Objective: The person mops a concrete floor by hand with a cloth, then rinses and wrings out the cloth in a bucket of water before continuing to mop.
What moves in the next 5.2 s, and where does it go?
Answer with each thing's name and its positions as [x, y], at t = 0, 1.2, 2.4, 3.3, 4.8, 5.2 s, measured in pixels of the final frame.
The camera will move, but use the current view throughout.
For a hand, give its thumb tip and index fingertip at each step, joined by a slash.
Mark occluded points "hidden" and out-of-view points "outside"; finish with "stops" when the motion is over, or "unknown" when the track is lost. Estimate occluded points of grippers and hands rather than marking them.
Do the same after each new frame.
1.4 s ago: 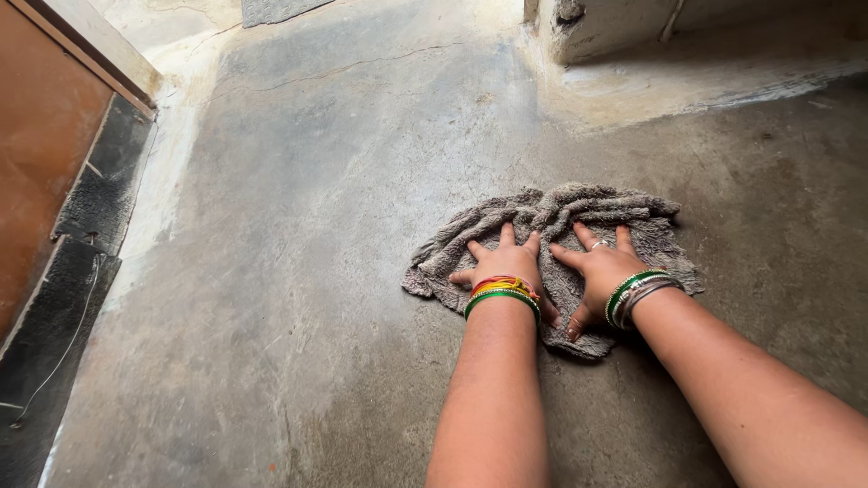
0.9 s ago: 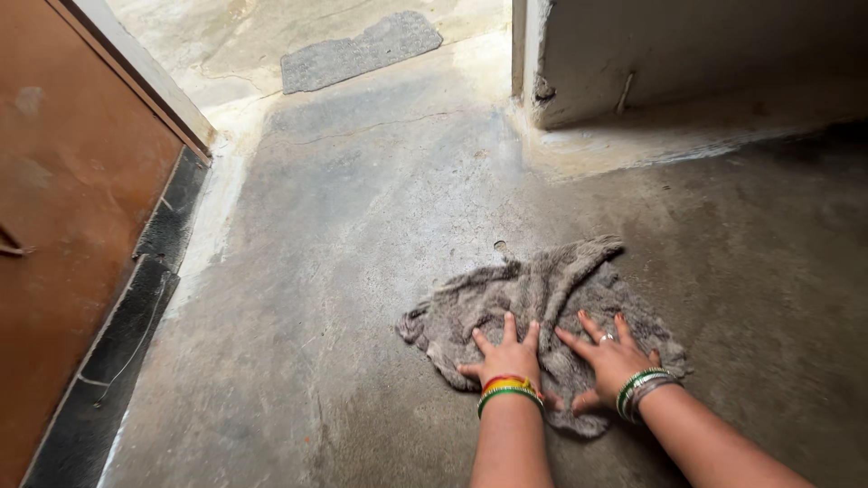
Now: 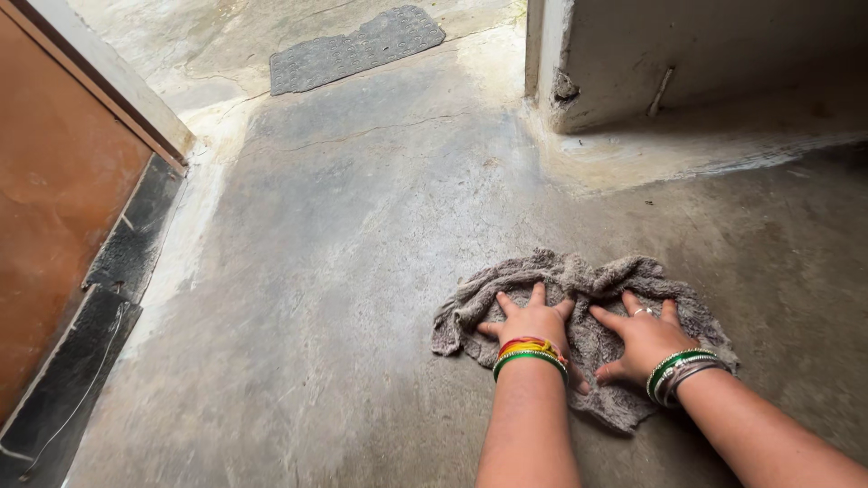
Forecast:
grey-brown mop cloth: [583, 325] [677, 366] [660, 443] [615, 313] [566, 315] [493, 453]
left hand: [580, 402]/[571, 300] [683, 427]/[674, 350] outside/[653, 437] [619, 393]/[603, 303] [581, 419]/[559, 308] outside/[481, 431]
right hand: [596, 385]/[588, 308] [695, 441]/[687, 350] outside/[671, 459] [628, 390]/[619, 324] [588, 394]/[573, 324] outside/[497, 461]

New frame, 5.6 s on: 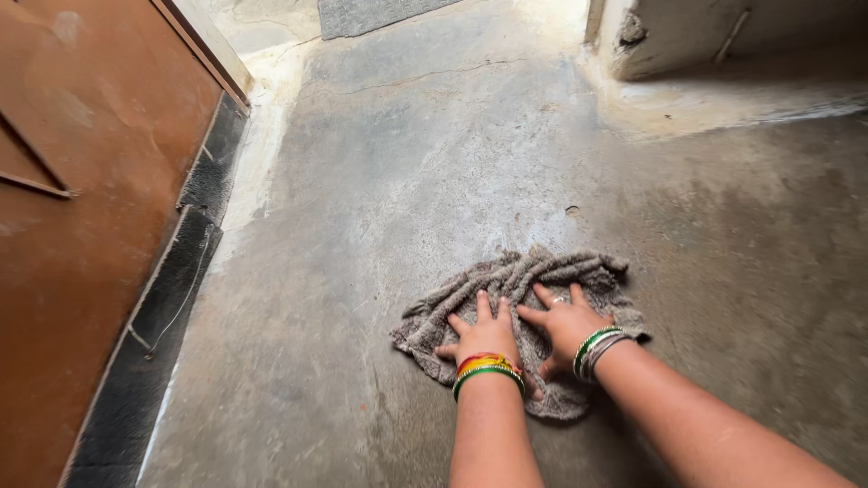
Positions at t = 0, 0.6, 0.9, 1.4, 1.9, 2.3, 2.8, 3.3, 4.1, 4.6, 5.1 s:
grey-brown mop cloth: [519, 319] [495, 245] [528, 318] [576, 303] [556, 215] [586, 301] [619, 316] [601, 210] [638, 319] [605, 229] [604, 218]
left hand: [537, 399]/[503, 294] [513, 310]/[484, 232] [565, 417]/[529, 318] [578, 380]/[573, 284] [563, 273]/[551, 197] [619, 397]/[594, 302] [627, 361]/[620, 296] [611, 260]/[599, 191] [662, 435]/[628, 320] [620, 289]/[599, 208] [611, 274]/[601, 207]
right hand: [547, 382]/[519, 308] [514, 297]/[496, 244] [566, 402]/[543, 328] [588, 363]/[586, 286] [570, 265]/[569, 202] [622, 388]/[610, 310] [634, 386]/[637, 304] [616, 261]/[610, 198] [663, 419]/[647, 339] [620, 279]/[609, 219] [621, 282]/[610, 224]

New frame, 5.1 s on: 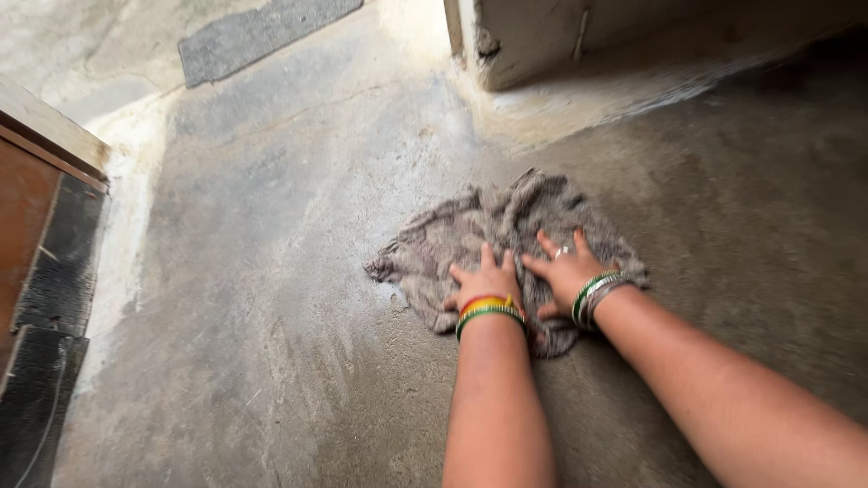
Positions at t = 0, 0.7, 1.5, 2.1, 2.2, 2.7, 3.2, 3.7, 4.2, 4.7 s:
grey-brown mop cloth: [513, 255] [583, 322] [612, 293] [668, 325] [658, 300] [639, 248] [726, 387] [710, 279] [698, 246] [649, 386]
left hand: [527, 318]/[508, 243] [577, 379]/[574, 291] [625, 370]/[616, 289] [671, 391]/[659, 300] [666, 356]/[648, 273] [653, 310]/[642, 235] [750, 479]/[731, 385] [712, 322]/[701, 247] [705, 304]/[702, 239] [639, 452]/[629, 385]
right hand: [541, 320]/[522, 258] [612, 407]/[592, 303] [658, 395]/[636, 303] [701, 414]/[677, 307] [685, 375]/[664, 277] [665, 323]/[660, 244] outside/[746, 397] [726, 348]/[714, 259] [705, 327]/[711, 254] outside/[647, 397]

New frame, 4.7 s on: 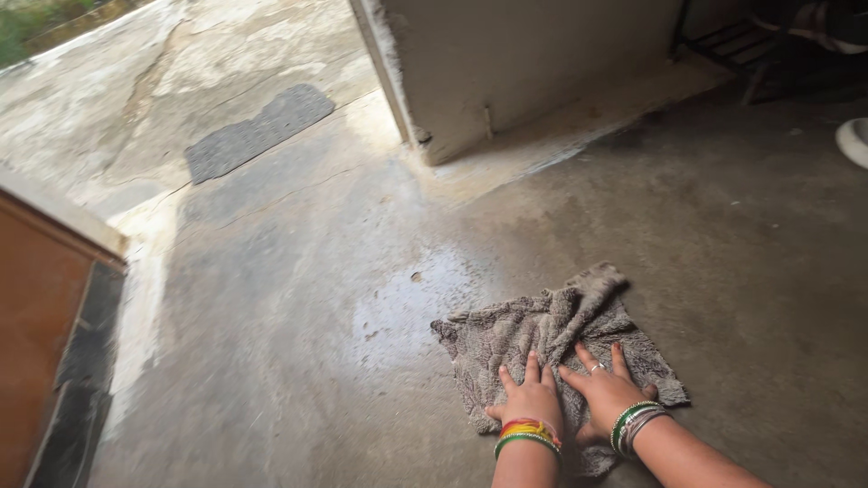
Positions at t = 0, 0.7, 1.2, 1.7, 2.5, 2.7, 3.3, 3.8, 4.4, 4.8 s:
grey-brown mop cloth: [559, 359] [521, 285] [646, 320] [528, 354] [573, 340] [633, 309] [574, 223] [520, 225] [527, 337] [503, 283]
left hand: [555, 410]/[547, 362] [523, 308]/[510, 268] [662, 347]/[655, 310] [523, 394]/[502, 350] [605, 377]/[575, 319] [659, 345]/[637, 290] [573, 244]/[567, 204] [539, 272]/[518, 215] [525, 382]/[524, 335] [496, 304]/[494, 264]
right hand: [584, 449]/[560, 368] [536, 335]/[518, 271] [668, 383]/[673, 317] [554, 422]/[512, 346] [607, 371]/[603, 317] [661, 349]/[657, 296] [596, 267]/[582, 205] [551, 268]/[529, 215] [567, 421]/[531, 330] [521, 331]/[501, 262]

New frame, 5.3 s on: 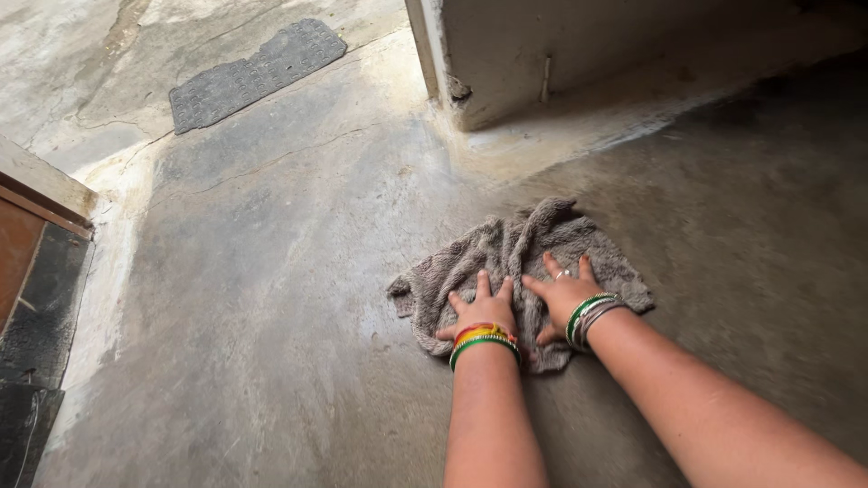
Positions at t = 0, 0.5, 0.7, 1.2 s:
grey-brown mop cloth: [519, 282] [556, 444] [548, 421] [494, 318]
left hand: [531, 361]/[511, 274] outside/[533, 436] outside/[521, 395] [502, 382]/[474, 291]
right hand: [542, 350]/[523, 277] outside/[557, 453] outside/[543, 413] [534, 386]/[488, 298]

